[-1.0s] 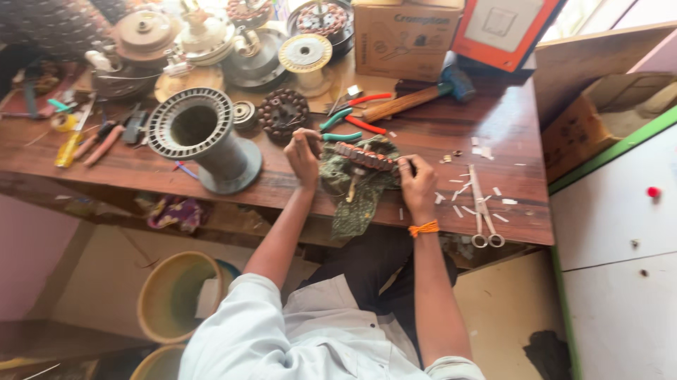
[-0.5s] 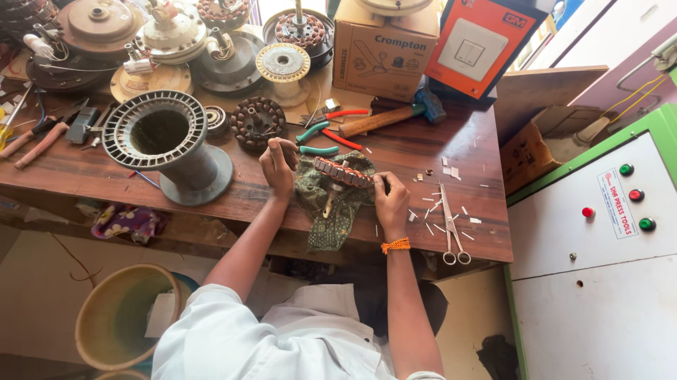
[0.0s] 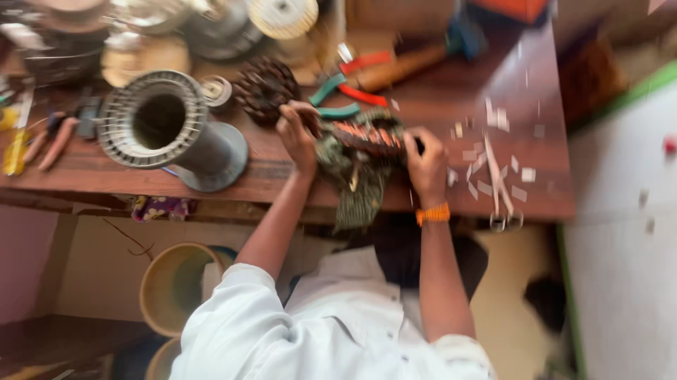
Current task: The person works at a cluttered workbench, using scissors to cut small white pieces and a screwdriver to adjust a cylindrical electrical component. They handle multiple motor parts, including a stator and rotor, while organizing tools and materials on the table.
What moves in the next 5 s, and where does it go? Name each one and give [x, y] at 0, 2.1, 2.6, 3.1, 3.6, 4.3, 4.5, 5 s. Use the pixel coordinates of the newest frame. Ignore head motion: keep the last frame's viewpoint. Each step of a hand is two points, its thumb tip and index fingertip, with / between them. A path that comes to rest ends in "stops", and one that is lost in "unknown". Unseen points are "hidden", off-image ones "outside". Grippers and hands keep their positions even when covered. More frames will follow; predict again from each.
copper-wound stator with shaft: [362, 140] [366, 140] [366, 140] [366, 140] [366, 140] [376, 147] stops
green-handled screwdriver: hidden hidden outside [654, 375] [546, 279] [408, 156] [409, 152] [406, 148]

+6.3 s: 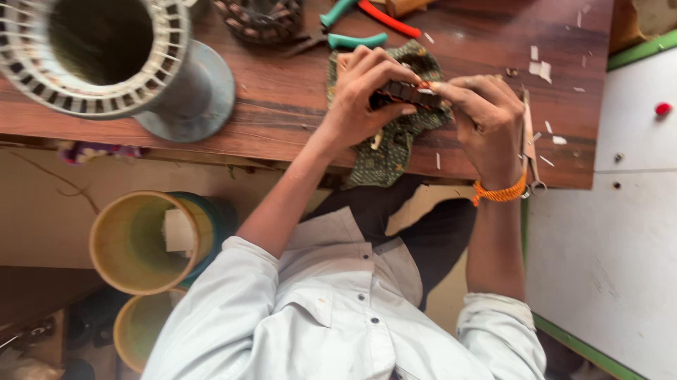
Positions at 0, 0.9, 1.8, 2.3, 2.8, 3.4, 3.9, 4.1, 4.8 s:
left hand: [416, 112]/[412, 81] [363, 130]/[352, 6] [368, 98]/[375, 56] [404, 113]/[419, 78] [401, 114]/[405, 85] [406, 113]/[405, 88] [413, 116]/[414, 85] [415, 116]/[413, 87] [419, 115]/[414, 84]
right hand: [451, 97]/[437, 86] [436, 93]/[434, 80] [435, 93]/[429, 76] [437, 99]/[435, 85] [445, 103]/[439, 96] [438, 99]/[435, 94] [443, 104]/[434, 97] [447, 101]/[437, 98] [448, 99]/[440, 93]

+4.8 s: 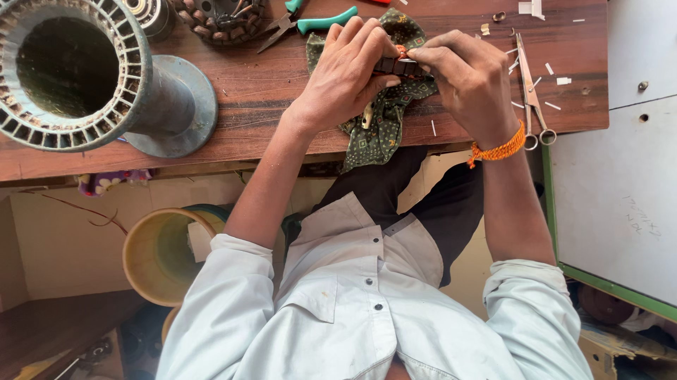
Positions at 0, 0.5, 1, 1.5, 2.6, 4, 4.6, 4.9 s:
copper-wound stator with shaft: [396, 64] [403, 63] [408, 63] [408, 64] [403, 67] [409, 68] [409, 74] [412, 77]
green-handled screwdriver: [419, 61] [426, 55] [432, 61] [434, 63] [432, 68] [452, 87] [459, 86] [445, 77]
left hand: [403, 81]/[391, 49] [402, 79]/[396, 49] [411, 79]/[405, 51] [413, 87]/[406, 51] [409, 98]/[405, 52] [413, 92]/[405, 54] [408, 90]/[402, 58] [411, 91]/[401, 58]
right hand: [429, 58]/[418, 52] [432, 66]/[418, 43] [434, 61]/[425, 46] [435, 64]/[428, 47] [432, 67]/[428, 50] [438, 76]/[436, 56] [446, 78]/[443, 69] [445, 76]/[441, 66]

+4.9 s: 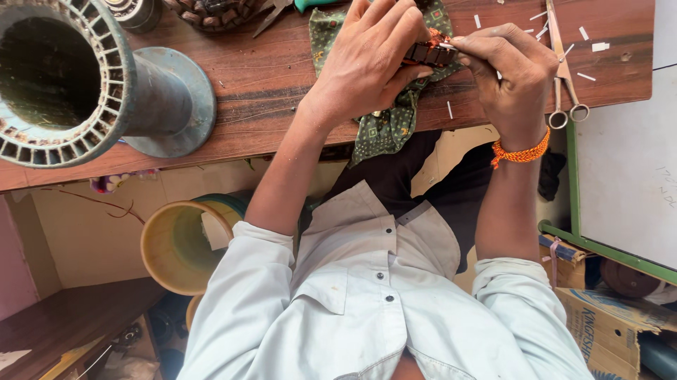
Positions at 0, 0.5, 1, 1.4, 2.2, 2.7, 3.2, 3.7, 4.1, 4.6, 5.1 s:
copper-wound stator with shaft: [425, 53] [425, 53] [424, 51] [424, 51] [429, 52] [439, 59] [426, 58] [395, 36] [374, 34] [362, 35] [383, 32]
green-handled screwdriver: [463, 52] [454, 50] [445, 48] [445, 47] [448, 47] [459, 54] [465, 46] [469, 41] [487, 49] stops
left hand: [425, 69]/[412, 32] [426, 70]/[413, 34] [422, 68]/[410, 31] [423, 68]/[416, 29] [431, 67]/[417, 37] [433, 73]/[431, 36] [429, 93]/[418, 39] [397, 75]/[384, 19] [373, 67]/[363, 17] [364, 54]/[368, 16] [366, 51]/[376, 18]
right hand: [463, 50]/[459, 40] [467, 47]/[455, 42] [472, 48]/[449, 36] [454, 41]/[444, 32] [458, 44]/[449, 35] [477, 43]/[473, 38] unknown

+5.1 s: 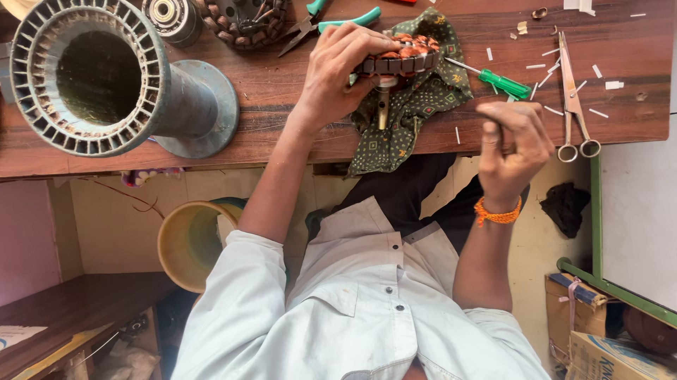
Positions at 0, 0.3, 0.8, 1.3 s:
copper-wound stator with shaft: [397, 60] [396, 64] [406, 65] [424, 72]
left hand: [380, 76]/[390, 47] [391, 88]/[397, 47] [400, 79]/[410, 12] [405, 83]/[429, 55]
right hand: [486, 112]/[484, 108] [423, 103]/[420, 88] [432, 98]/[418, 79] [444, 103]/[433, 91]

